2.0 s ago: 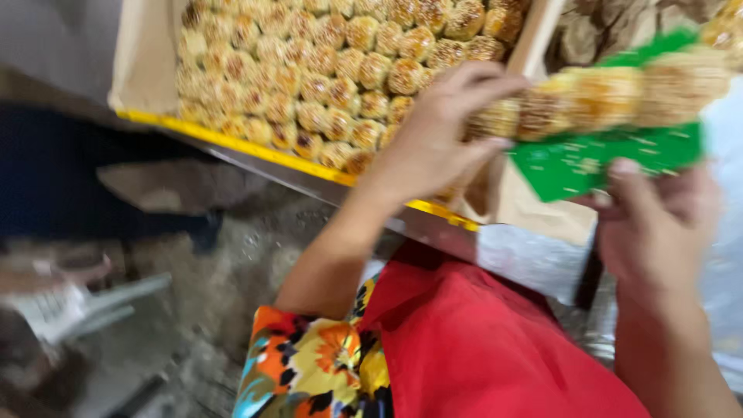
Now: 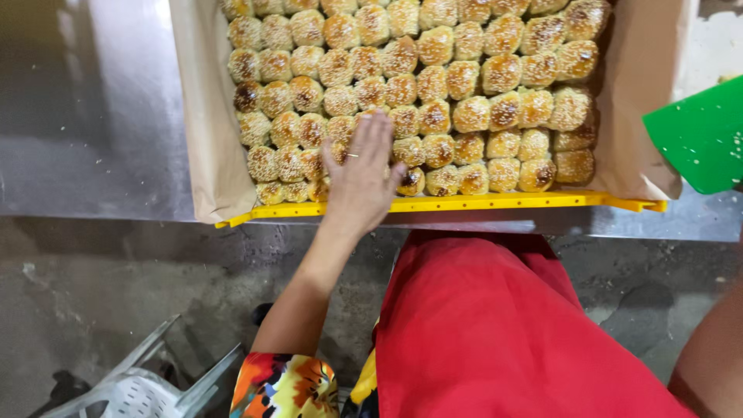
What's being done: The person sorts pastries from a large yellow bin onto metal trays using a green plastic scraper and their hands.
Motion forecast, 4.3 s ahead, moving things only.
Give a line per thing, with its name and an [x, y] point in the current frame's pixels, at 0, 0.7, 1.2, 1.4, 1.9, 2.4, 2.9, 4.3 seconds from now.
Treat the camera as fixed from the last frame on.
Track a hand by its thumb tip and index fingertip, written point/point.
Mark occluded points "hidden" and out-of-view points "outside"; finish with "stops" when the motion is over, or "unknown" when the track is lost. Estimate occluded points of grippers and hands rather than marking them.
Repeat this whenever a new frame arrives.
green plastic scraper: [702, 134] [725, 132] outside outside [579, 122] outside outside outside
left hand: [397, 163]/[379, 118] [492, 163]/[485, 112] [550, 154]/[562, 109] [536, 120]/[570, 99] [533, 113]/[568, 94] outside outside outside
right hand: outside/[731, 166] outside outside outside [637, 118]/[632, 93] outside outside outside

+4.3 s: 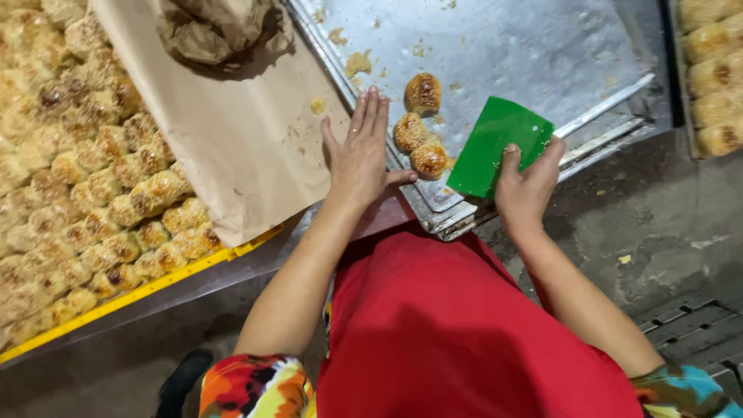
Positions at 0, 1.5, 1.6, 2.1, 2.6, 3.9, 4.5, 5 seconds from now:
green plastic scraper: [497, 147] [502, 153] [502, 153] [502, 153] [502, 153] [468, 87] outside outside
pale round sesame pastry: [410, 131] [413, 147] [362, 167] [163, 260] hidden hidden hidden hidden
pair of browned sesame pastries: [426, 128] [439, 115] [430, 119] [164, 261] [201, 233] hidden hidden hidden
left hand: [416, 182]/[383, 94] [399, 162]/[399, 112] [363, 190]/[343, 136] [168, 276]/[153, 249] [188, 252]/[179, 230] [291, 68]/outside [299, 46]/outside [303, 42]/outside
right hand: [513, 141]/[534, 127] [438, 133]/[433, 100] [426, 138]/[415, 106] [176, 274]/[148, 253] [213, 249]/[183, 219] [478, 84]/[505, 57] outside outside

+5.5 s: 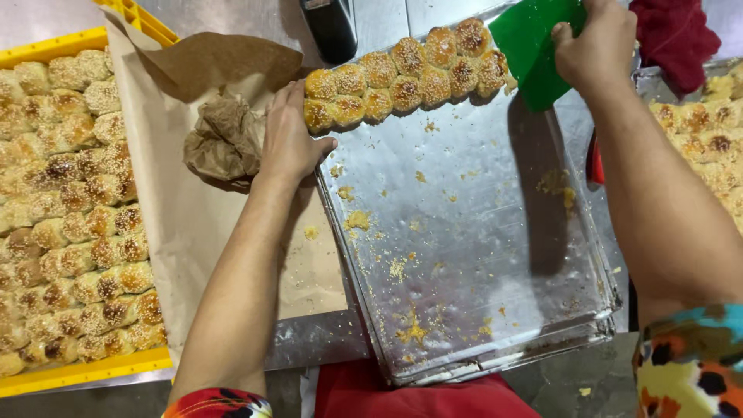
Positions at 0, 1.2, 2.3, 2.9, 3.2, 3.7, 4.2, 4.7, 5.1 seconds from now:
green plastic scraper: [536, 49] [473, 77] [196, 234] [32, 277] [8, 296] stops
small cluster of sesame pastries: [468, 60] [452, 63] [279, 165] [179, 250] [195, 251] [190, 263] [191, 261] [154, 272] [216, 233]
left hand: [335, 146]/[298, 80] [436, 113]/[398, 19] [214, 252]/[153, 179] [124, 299]/[94, 259] [127, 303]/[124, 246] [123, 301]/[101, 248] [132, 298]/[104, 260] [95, 314]/[72, 280] outside
right hand: [561, 30]/[574, 0] [494, 51]/[488, 48] [276, 156]/[262, 142] [179, 239]/[155, 217] [170, 289]/[148, 244] [222, 302]/[223, 264] [215, 299]/[211, 273] [125, 313]/[80, 271] [136, 240]/[124, 213]

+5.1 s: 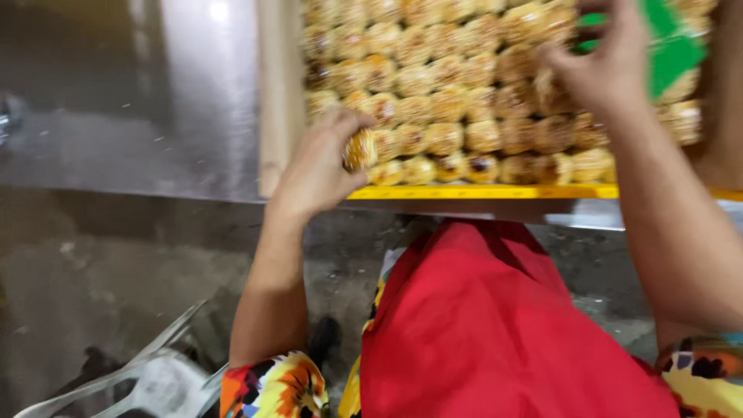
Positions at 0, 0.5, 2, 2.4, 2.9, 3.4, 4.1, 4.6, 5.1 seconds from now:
green plastic scraper: [656, 44] [656, 44] [656, 44] [656, 44] [569, 62] outside outside outside outside
small cluster of sesame pastries: [555, 79] [445, 101] [385, 183] [365, 186] hidden hidden hidden hidden hidden
left hand: [370, 163]/[370, 121] [321, 180]/[340, 153] [330, 198]/[335, 178] [337, 197]/[345, 172] [383, 206]/[381, 192] outside outside outside outside
right hand: [551, 52]/[584, 3] [438, 117]/[434, 86] [384, 199]/[380, 169] [375, 191]/[365, 177] [548, 82]/[610, 31] outside outside outside outside

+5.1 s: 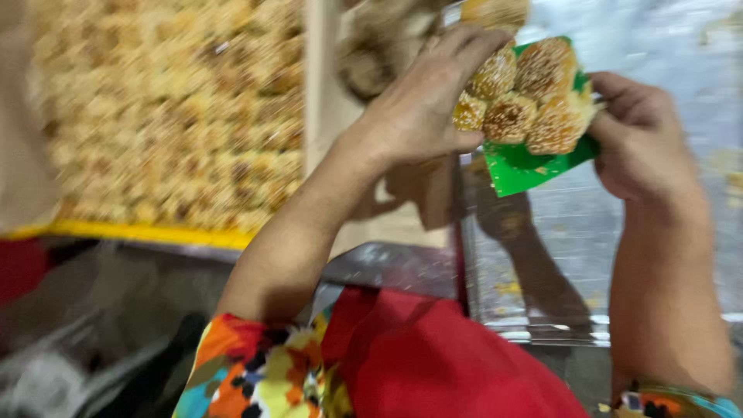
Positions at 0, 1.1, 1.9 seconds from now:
green plastic scraper: [537, 130] [367, 123] [367, 123]
large cluster of sesame pastries: [519, 91] [244, 115] [227, 160]
left hand: [476, 136]/[496, 24] [230, 131]/[228, 98] [154, 250]/[160, 222]
right hand: [568, 108]/[553, 85] [255, 126]/[252, 97] [189, 244]/[196, 221]

